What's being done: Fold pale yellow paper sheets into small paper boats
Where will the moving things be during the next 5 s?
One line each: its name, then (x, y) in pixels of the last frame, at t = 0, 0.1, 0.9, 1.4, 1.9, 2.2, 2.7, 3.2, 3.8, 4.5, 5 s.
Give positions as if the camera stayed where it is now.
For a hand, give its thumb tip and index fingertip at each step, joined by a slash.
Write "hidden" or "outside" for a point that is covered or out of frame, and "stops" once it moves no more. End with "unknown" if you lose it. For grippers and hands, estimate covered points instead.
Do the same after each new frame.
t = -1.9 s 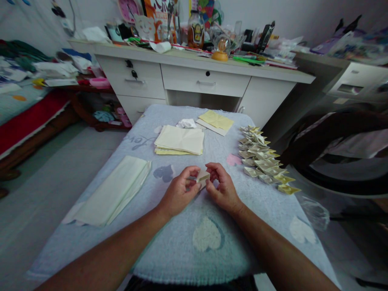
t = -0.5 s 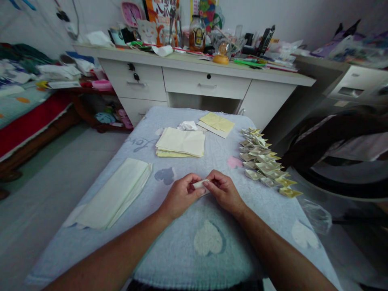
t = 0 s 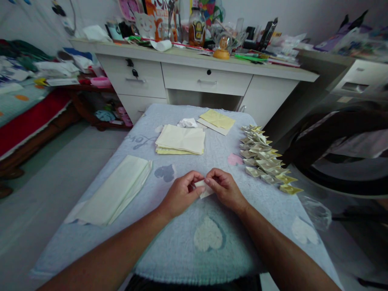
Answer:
left hand: (204, 188)/(204, 183) (203, 186)/(203, 180) (196, 188)/(204, 184) (197, 190)/(203, 187) (199, 188)/(200, 190) (198, 189)/(198, 192) (197, 186)/(199, 189) (196, 186)/(195, 189) (196, 185)/(196, 189) (196, 184)/(195, 187) (195, 183)/(194, 186)
right hand: (205, 179)/(207, 184) (205, 179)/(207, 183) (210, 184)/(207, 183) (209, 192)/(204, 186) (208, 190)/(202, 185) (208, 191)/(204, 192) (203, 187)/(202, 187) (202, 185)/(203, 188) (210, 184)/(209, 186) (207, 180)/(209, 184) (206, 179)/(209, 183)

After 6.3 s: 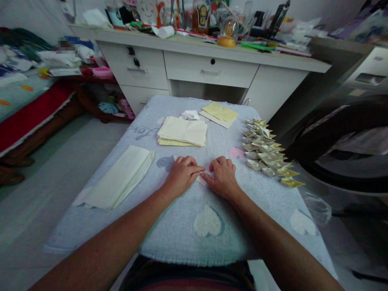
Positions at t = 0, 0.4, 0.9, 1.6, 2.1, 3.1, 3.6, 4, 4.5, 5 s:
left hand: (199, 173)/(205, 170) (198, 173)/(204, 170) (197, 174)/(202, 165) (202, 176)/(198, 176) (202, 177)/(198, 175) (198, 174)/(198, 173) (196, 180)/(199, 181) stops
right hand: (202, 174)/(211, 171) (211, 172)/(210, 171) (205, 176)/(210, 173) (202, 175)/(207, 180) (205, 171)/(206, 179) (212, 177)/(207, 177) (209, 180)/(206, 182) (208, 180)/(206, 181) (205, 180)/(205, 180) (203, 180)/(202, 180)

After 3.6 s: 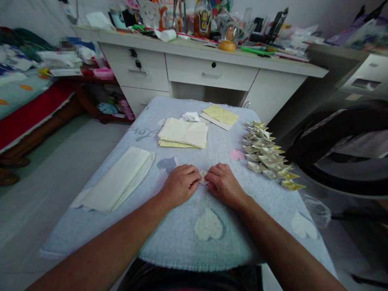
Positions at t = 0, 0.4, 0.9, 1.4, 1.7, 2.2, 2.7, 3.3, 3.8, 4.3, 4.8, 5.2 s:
left hand: (197, 181)/(200, 183) (200, 182)/(201, 182) (200, 180)/(201, 182) (201, 180)/(200, 184) (200, 179)/(199, 181) (199, 177)/(198, 179) (199, 175)/(197, 179) (199, 177)/(196, 174) (200, 178)/(198, 176) (204, 179)/(203, 177) (202, 173)/(198, 178) (202, 174)/(199, 178)
right hand: (210, 182)/(207, 184) (209, 182)/(207, 183) (206, 182)/(206, 182) (204, 182)/(203, 182) (203, 180)/(203, 181) (208, 176)/(208, 179) (208, 175)/(210, 178) (208, 176)/(210, 176) (208, 177)/(208, 175) (207, 178)/(208, 179) (206, 178)/(208, 183) (207, 175)/(210, 184)

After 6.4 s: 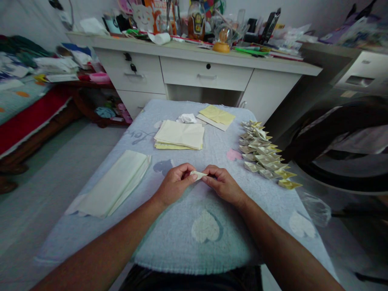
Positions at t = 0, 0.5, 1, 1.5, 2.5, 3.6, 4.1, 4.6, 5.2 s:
left hand: (198, 175)/(195, 178) (201, 183)/(199, 182) (200, 178)/(198, 176) (195, 172)/(190, 176) (196, 172)/(196, 177) (199, 177)/(197, 178) (200, 184)/(194, 187) (203, 189)/(190, 190) (203, 178)/(198, 177)
right hand: (201, 178)/(202, 182) (204, 176)/(206, 182) (197, 180)/(203, 187) (196, 184)/(201, 192) (204, 179)/(203, 188) (205, 175)/(205, 183) (201, 178)/(204, 185) (199, 180)/(203, 185) (204, 174)/(204, 177)

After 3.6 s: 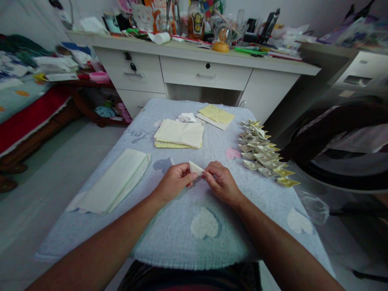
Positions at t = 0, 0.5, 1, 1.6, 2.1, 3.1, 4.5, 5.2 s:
small folded pale yellow paper: (196, 170) (196, 174) (198, 179) (202, 177) stops
left hand: (198, 175)/(196, 176) (200, 182)/(193, 185) (202, 187)/(190, 188) (202, 176)/(197, 175) (202, 181)/(200, 176) (202, 180)/(196, 173) (202, 180)/(199, 176) (201, 180)/(197, 181)
right hand: (204, 173)/(204, 181) (200, 176)/(203, 183) (199, 177)/(202, 183) (203, 172)/(203, 175) (202, 175)/(206, 176) (203, 176)/(203, 170) (202, 175)/(205, 176) (201, 175)/(205, 179)

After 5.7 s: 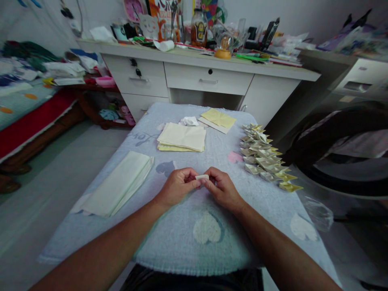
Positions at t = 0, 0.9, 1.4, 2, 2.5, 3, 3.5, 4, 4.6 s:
small folded pale yellow paper: (202, 178) (201, 178) (202, 184) (202, 185) (202, 186) (200, 184) stops
left hand: (203, 182)/(200, 183) (201, 178)/(200, 174) (199, 182)/(201, 180) (200, 188)/(201, 186) (201, 187)/(199, 189) (195, 186)/(197, 186) (196, 185)/(198, 188) stops
right hand: (201, 180)/(204, 183) (204, 180)/(208, 175) (207, 188)/(204, 184) (204, 191)/(202, 184) (202, 189)/(201, 187) (203, 187)/(203, 190) (202, 187)/(203, 189) (204, 186)/(204, 187) (205, 183)/(204, 186)

